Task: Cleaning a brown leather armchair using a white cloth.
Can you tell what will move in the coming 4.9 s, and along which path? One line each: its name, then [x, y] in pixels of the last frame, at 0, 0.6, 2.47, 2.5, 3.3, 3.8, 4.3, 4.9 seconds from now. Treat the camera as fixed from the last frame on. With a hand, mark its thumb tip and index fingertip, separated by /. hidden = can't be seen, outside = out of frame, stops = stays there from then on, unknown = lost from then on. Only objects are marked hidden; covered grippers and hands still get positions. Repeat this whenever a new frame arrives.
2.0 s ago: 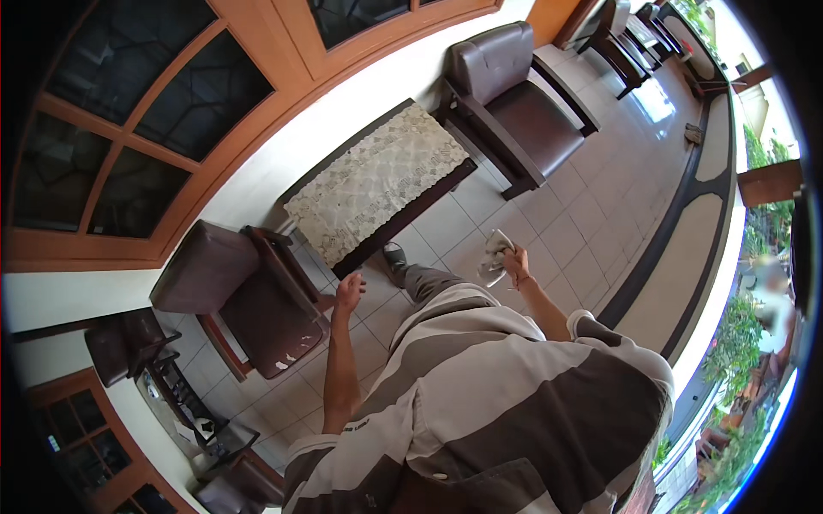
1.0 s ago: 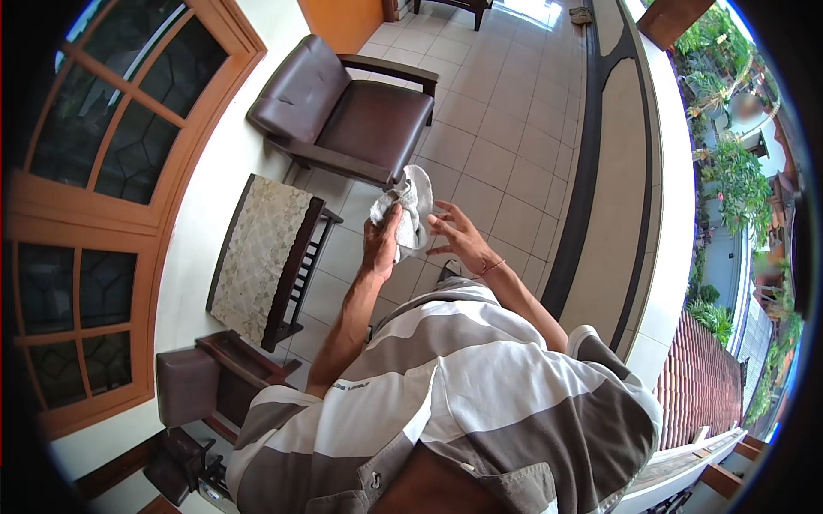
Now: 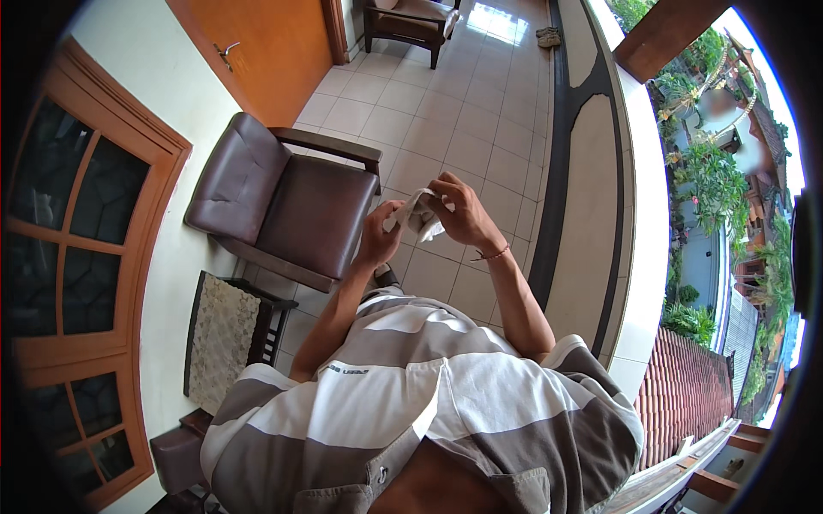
white cleaning cloth: [422, 216] [396, 145] [388, 99] [389, 99] [383, 162] [369, 157] [377, 164] [297, 141]
left hand: [408, 218]/[404, 209] [337, 155]/[374, 146] [392, 94]/[390, 104] [395, 96]/[393, 105] [400, 183]/[393, 183] [396, 228]/[393, 230] [391, 217]/[393, 222] [389, 220]/[393, 222]
right hand: [422, 194]/[426, 194] [433, 99]/[422, 106] [394, 88]/[397, 99] [395, 91]/[397, 101] [380, 155]/[375, 158] [384, 169]/[370, 158] [388, 179]/[376, 166] [302, 148]/[294, 138]

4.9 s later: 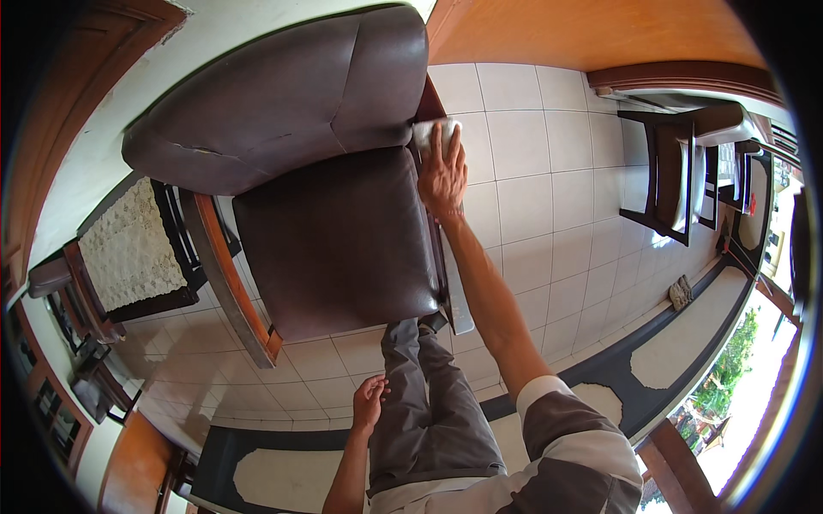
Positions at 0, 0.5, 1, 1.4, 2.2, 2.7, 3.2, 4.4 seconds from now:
white cleaning cloth: [435, 134] [435, 89] [458, 276] [445, 235] [412, 149] [453, 307] [429, 198] [403, 324]
left hand: [383, 383]/[385, 376] [375, 381]/[381, 376] [385, 387]/[390, 381] [389, 390]/[393, 385] [394, 385]/[399, 379] [392, 383]/[397, 378] [419, 292]/[414, 280] [413, 160]/[401, 169]
right hand: [426, 154]/[439, 125] [428, 114]/[427, 91] [451, 302]/[456, 275] [421, 86]/[414, 65] [417, 161]/[431, 151] [453, 338]/[453, 328] [430, 220]/[433, 193] [445, 328]/[427, 316]

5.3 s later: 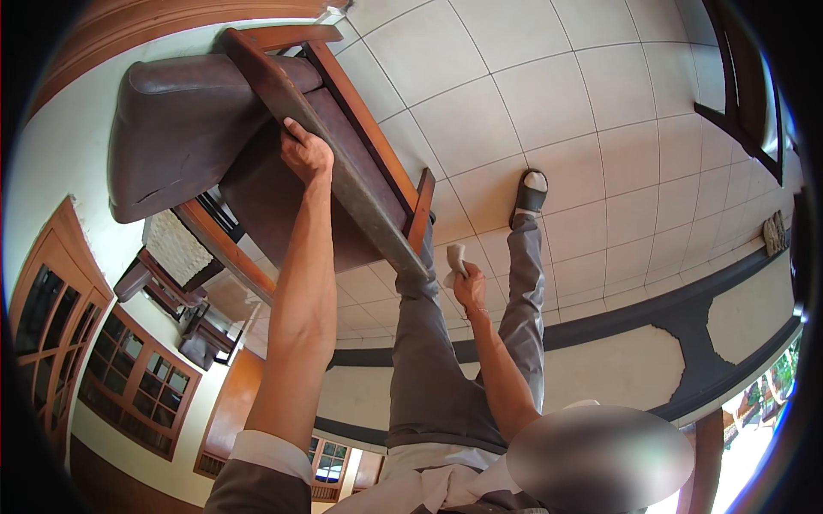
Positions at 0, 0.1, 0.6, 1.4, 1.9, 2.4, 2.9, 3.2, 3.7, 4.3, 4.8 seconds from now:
white cleaning cloth: [455, 262] [425, 242] [299, 63] [328, 15] [317, 46] [363, 115] [310, 7] [312, 39] [398, 174] [370, 128] [368, 90]
left hand: [286, 118]/[295, 122] [288, 118]/[296, 122] [297, 121]/[309, 127] [307, 120]/[313, 128] [289, 108]/[296, 118] [350, 140]/[291, 146] [353, 152]/[297, 150] stops
right hand: [455, 271]/[457, 267] [432, 259]/[428, 260] [305, 69]/[304, 85] [327, 8]/[331, 11] [331, 65]/[326, 63] [381, 135]/[363, 127] [314, 29]/[299, 25] [323, 49]/[316, 46] [418, 186]/[415, 182] [375, 155]/[364, 136] [359, 100]/[349, 103]

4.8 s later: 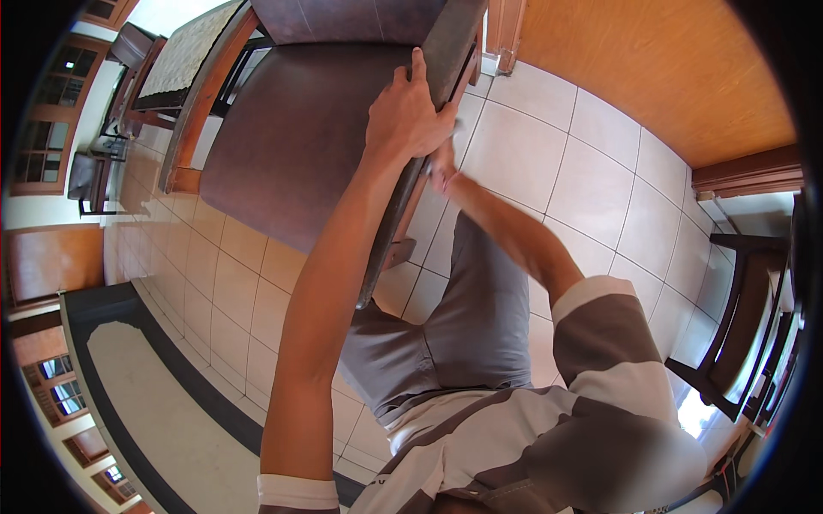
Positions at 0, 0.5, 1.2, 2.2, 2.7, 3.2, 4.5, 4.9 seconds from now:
white cleaning cloth: [455, 128] [487, 71] [395, 255] [400, 266] [403, 272] [407, 101] [480, 51] outside
left hand: [447, 107]/[410, 53] [450, 108]/[412, 54] [450, 97]/[414, 45] [467, 88]/[413, 44] [466, 99]/[427, 53] [415, 204]/[376, 155] [431, 278]/[396, 209] [229, 119]/[201, 93]
right hand: [444, 124]/[427, 123] [471, 72]/[455, 76] [388, 276]/[368, 278] [406, 236]/[387, 233] [408, 237]/[389, 235] [419, 116]/[416, 108] [511, 38]/[501, 45] outside

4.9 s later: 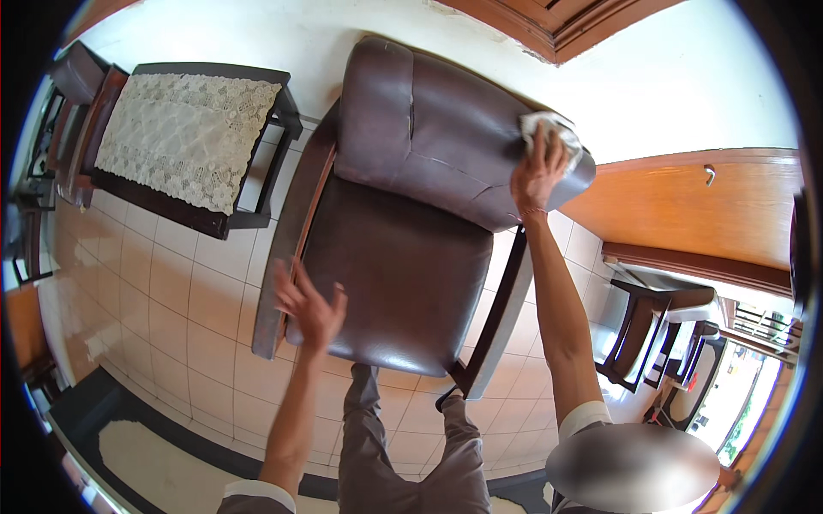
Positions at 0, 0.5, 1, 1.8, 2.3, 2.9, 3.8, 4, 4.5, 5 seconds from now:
white cleaning cloth: [550, 136] [389, 48] [588, 159] [428, 93] [524, 147] [409, 106] [472, 211] [465, 217] [548, 174] [344, 131]
left hand: [341, 291]/[303, 264] [296, 268]/[271, 248] stops
right hand: [532, 150]/[540, 122] [354, 79]/[350, 44] [561, 173]/[575, 148] [404, 140]/[393, 108] [486, 178]/[494, 147] [426, 134]/[396, 111] [475, 221]/[465, 206] [480, 230]/[460, 218] [534, 193]/[529, 169] [349, 149]/[322, 131]

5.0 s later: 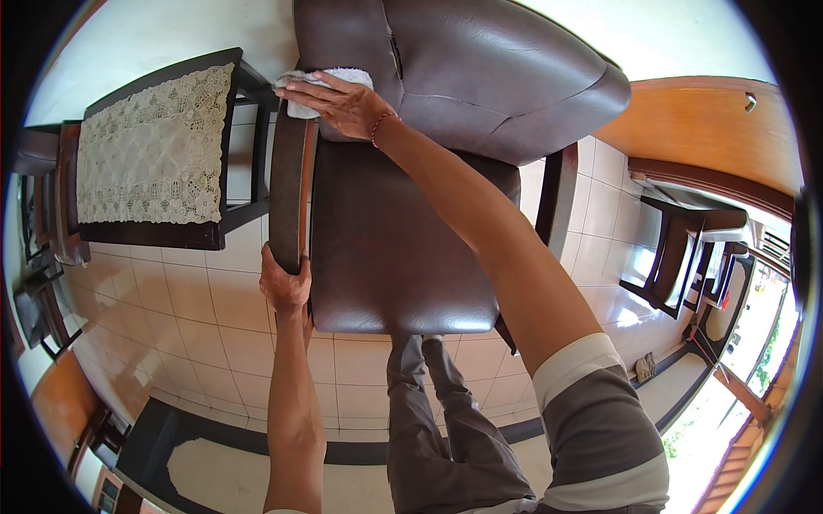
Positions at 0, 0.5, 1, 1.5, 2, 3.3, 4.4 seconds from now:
white cleaning cloth: [319, 90] [550, 148] [346, 116] [521, 157] [350, 135] [349, 101] [338, 32]
right hand: [331, 108]/[292, 98] [549, 158]/[524, 143] [359, 128]/[328, 123] [525, 172]/[503, 163] [368, 141]/[349, 137] [351, 122]/[358, 119] [342, 57]/[317, 43]

